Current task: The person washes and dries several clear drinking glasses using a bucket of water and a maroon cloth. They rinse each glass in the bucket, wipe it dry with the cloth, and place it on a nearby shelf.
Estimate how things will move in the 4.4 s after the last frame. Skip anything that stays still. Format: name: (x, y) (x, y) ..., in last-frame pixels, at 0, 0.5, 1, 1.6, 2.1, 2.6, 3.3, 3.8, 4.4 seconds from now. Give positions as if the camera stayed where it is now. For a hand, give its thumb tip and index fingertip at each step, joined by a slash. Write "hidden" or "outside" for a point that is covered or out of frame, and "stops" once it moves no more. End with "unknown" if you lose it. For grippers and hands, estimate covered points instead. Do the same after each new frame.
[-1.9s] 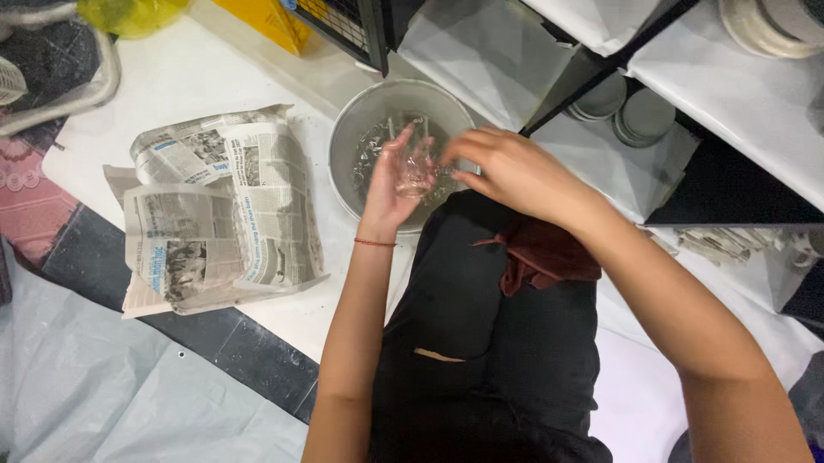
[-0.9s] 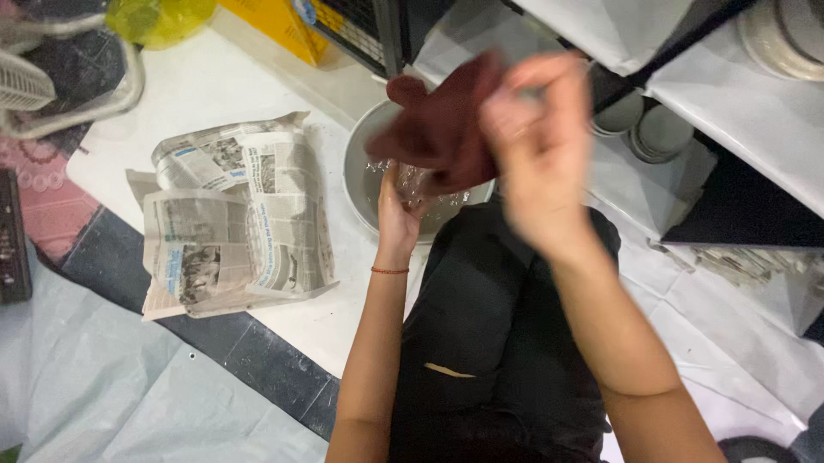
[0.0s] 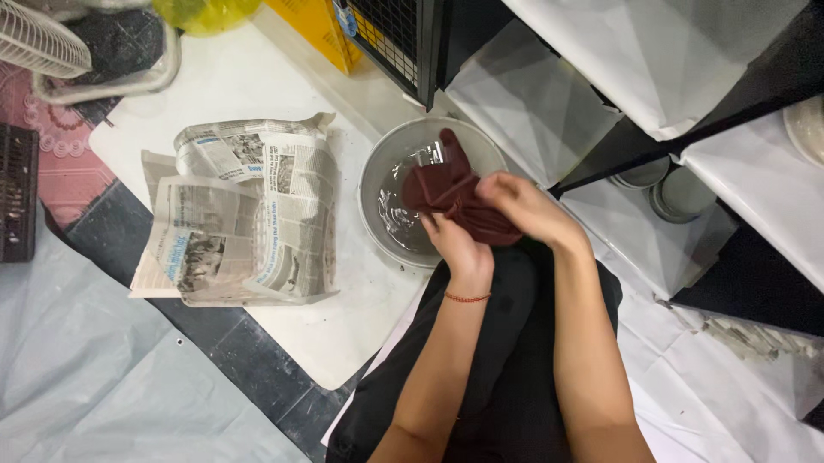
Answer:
clear drinking glass: (430, 162) (412, 186) (493, 173) (518, 142) (449, 181) (460, 196) (492, 182) (515, 164) (477, 205)
maroon cloth: (457, 195) (547, 159) (450, 196) (490, 186) (447, 176) (469, 194) (477, 194) (497, 194) (524, 193)
left hand: (431, 198)/(427, 182) (394, 202)/(408, 186) (449, 186)/(454, 167) (427, 205)/(444, 210) (420, 208)/(439, 182) (428, 210)/(452, 188) (457, 207)/(452, 183) (456, 203)/(460, 199) (498, 232)/(470, 167)
right hand: (481, 188)/(477, 190) (592, 135)/(575, 121) (463, 182)/(487, 145) (498, 152)/(506, 146) (450, 184)/(449, 168) (449, 210)/(450, 188) (466, 197)/(466, 178) (504, 174)/(496, 159) (511, 179)/(513, 172)

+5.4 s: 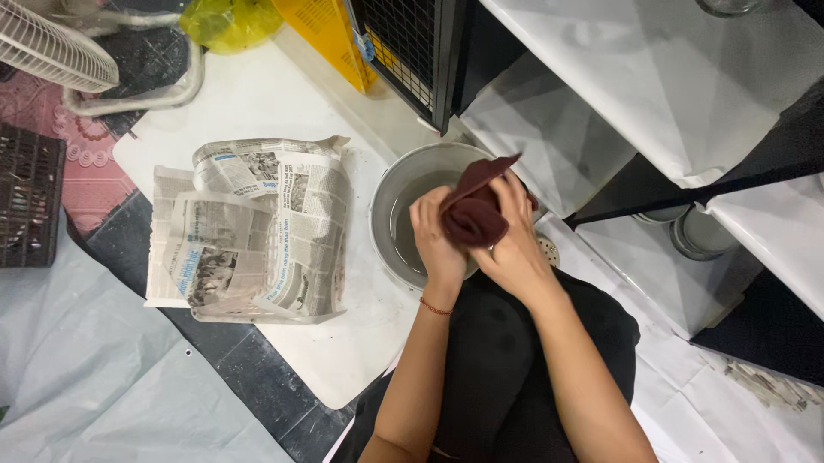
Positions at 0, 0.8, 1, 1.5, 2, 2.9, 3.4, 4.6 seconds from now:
clear drinking glass: (469, 224) (462, 201) (463, 204) (460, 202) (457, 219) (373, 358) (401, 403) (351, 355)
maroon cloth: (476, 206) (529, 176) (523, 194) (510, 194) (510, 227) (450, 397) outside (413, 429)
left hand: (467, 213)/(452, 189) (457, 212)/(450, 184) (457, 211)/(451, 186) (461, 209)/(450, 183) (447, 227)/(439, 194) (351, 385)/(365, 320) (378, 430)/(382, 364) (309, 354)/(328, 322)
right hand: (460, 235)/(467, 199) (545, 197)/(549, 166) (499, 205)/(511, 184) (502, 207)/(512, 183) (520, 250)/(510, 222) (441, 432)/(437, 406) outside (407, 428)/(413, 417)

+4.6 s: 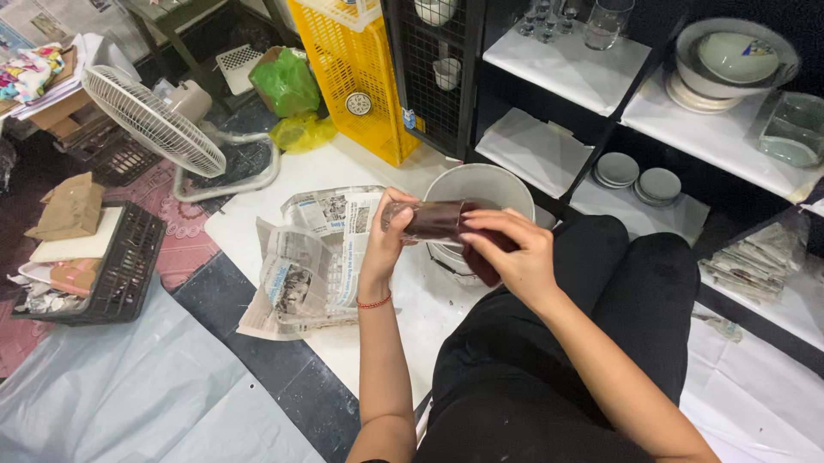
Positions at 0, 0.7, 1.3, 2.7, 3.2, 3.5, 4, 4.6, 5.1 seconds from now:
clear drinking glass: (427, 220) (425, 229) (467, 194) outside outside outside outside outside outside
maroon cloth: (474, 238) (452, 254) (473, 212) outside outside outside outside outside outside
left hand: (407, 209)/(412, 206) (396, 206)/(405, 209) (452, 154)/(451, 154) outside outside outside outside outside outside
right hand: (470, 241)/(473, 225) (428, 264)/(420, 225) (474, 235)/(460, 195) outside outside outside outside outside outside

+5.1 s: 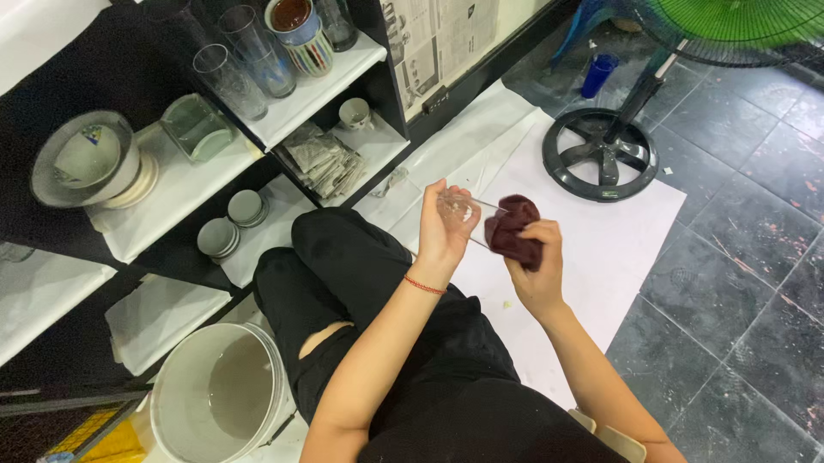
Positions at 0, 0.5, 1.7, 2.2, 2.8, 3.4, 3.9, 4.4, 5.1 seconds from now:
clear drinking glass: (471, 216) (477, 215) (472, 162) (487, 185) (513, 162) (506, 177) (486, 194) (498, 187) (480, 206)
maroon cloth: (514, 230) (519, 231) (476, 184) (498, 220) (569, 210) (526, 196) (500, 213) (522, 203) (515, 221)
left hand: (445, 181)/(453, 194) (445, 181)/(447, 180) (445, 138)/(447, 144) (473, 159)/(459, 153) (488, 122)/(493, 135) (491, 146)/(493, 157) (470, 169)/(476, 172) (487, 152)/(483, 149) (466, 170)/(465, 168)
right hand: (505, 253)/(520, 237) (513, 249)/(542, 223) (480, 205)/(473, 176) (499, 213)/(488, 197) (591, 209)/(592, 196) (516, 221)/(539, 163) (490, 241)/(492, 173) (512, 201)/(519, 172) (524, 229)/(509, 194)

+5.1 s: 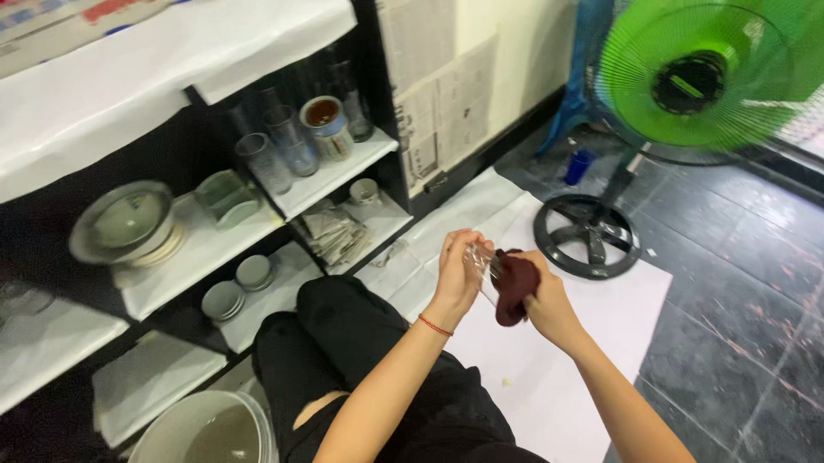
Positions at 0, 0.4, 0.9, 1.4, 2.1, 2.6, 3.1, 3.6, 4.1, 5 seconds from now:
clear drinking glass: (487, 270) (426, 289) (125, 385) outside (6, 281) outside stops
maroon cloth: (514, 284) (485, 274) (202, 349) (37, 364) (36, 330) (27, 349) (90, 377) (301, 370) (312, 339) (312, 339)
left hand: (470, 236)/(468, 234) (424, 296)/(423, 270) (208, 355)/(199, 337) (43, 358)/outside (84, 294)/(54, 272) (55, 308)/(55, 276) (104, 385)/(122, 354) (264, 389)/(266, 384) (315, 277)/(312, 254) (320, 204)/(289, 186)
right hand: (521, 293)/(509, 260) (483, 278)/(470, 256) (239, 353)/(201, 320) (82, 360)/(51, 332) (71, 325)/(67, 296) (70, 350)/(51, 319) (116, 382)/(113, 354) (325, 340)/(337, 321) (324, 266)/(328, 255) (283, 181)/(283, 176)

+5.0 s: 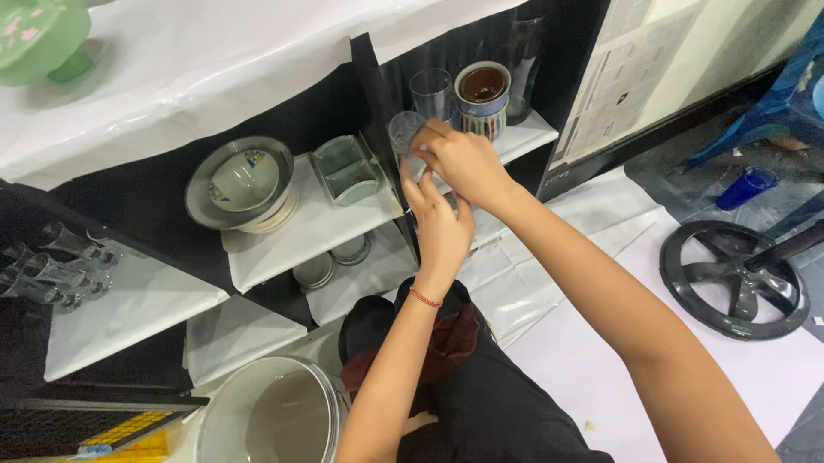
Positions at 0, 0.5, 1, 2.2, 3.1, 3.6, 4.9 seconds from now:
tall clear drinking glass: (411, 144) (431, 192) (341, 335) (314, 420) stops
left hand: (461, 195)/(429, 165) (464, 210)/(428, 189) (394, 338)/(346, 297) (325, 417)/(304, 418) (323, 427)/(297, 420) (332, 427)/(307, 415) (328, 419)/(340, 420)
right hand: (422, 156)/(421, 149) (445, 204)/(449, 194) (353, 364)/(345, 353) (318, 412)/(305, 415) (313, 424)/(314, 425) stops

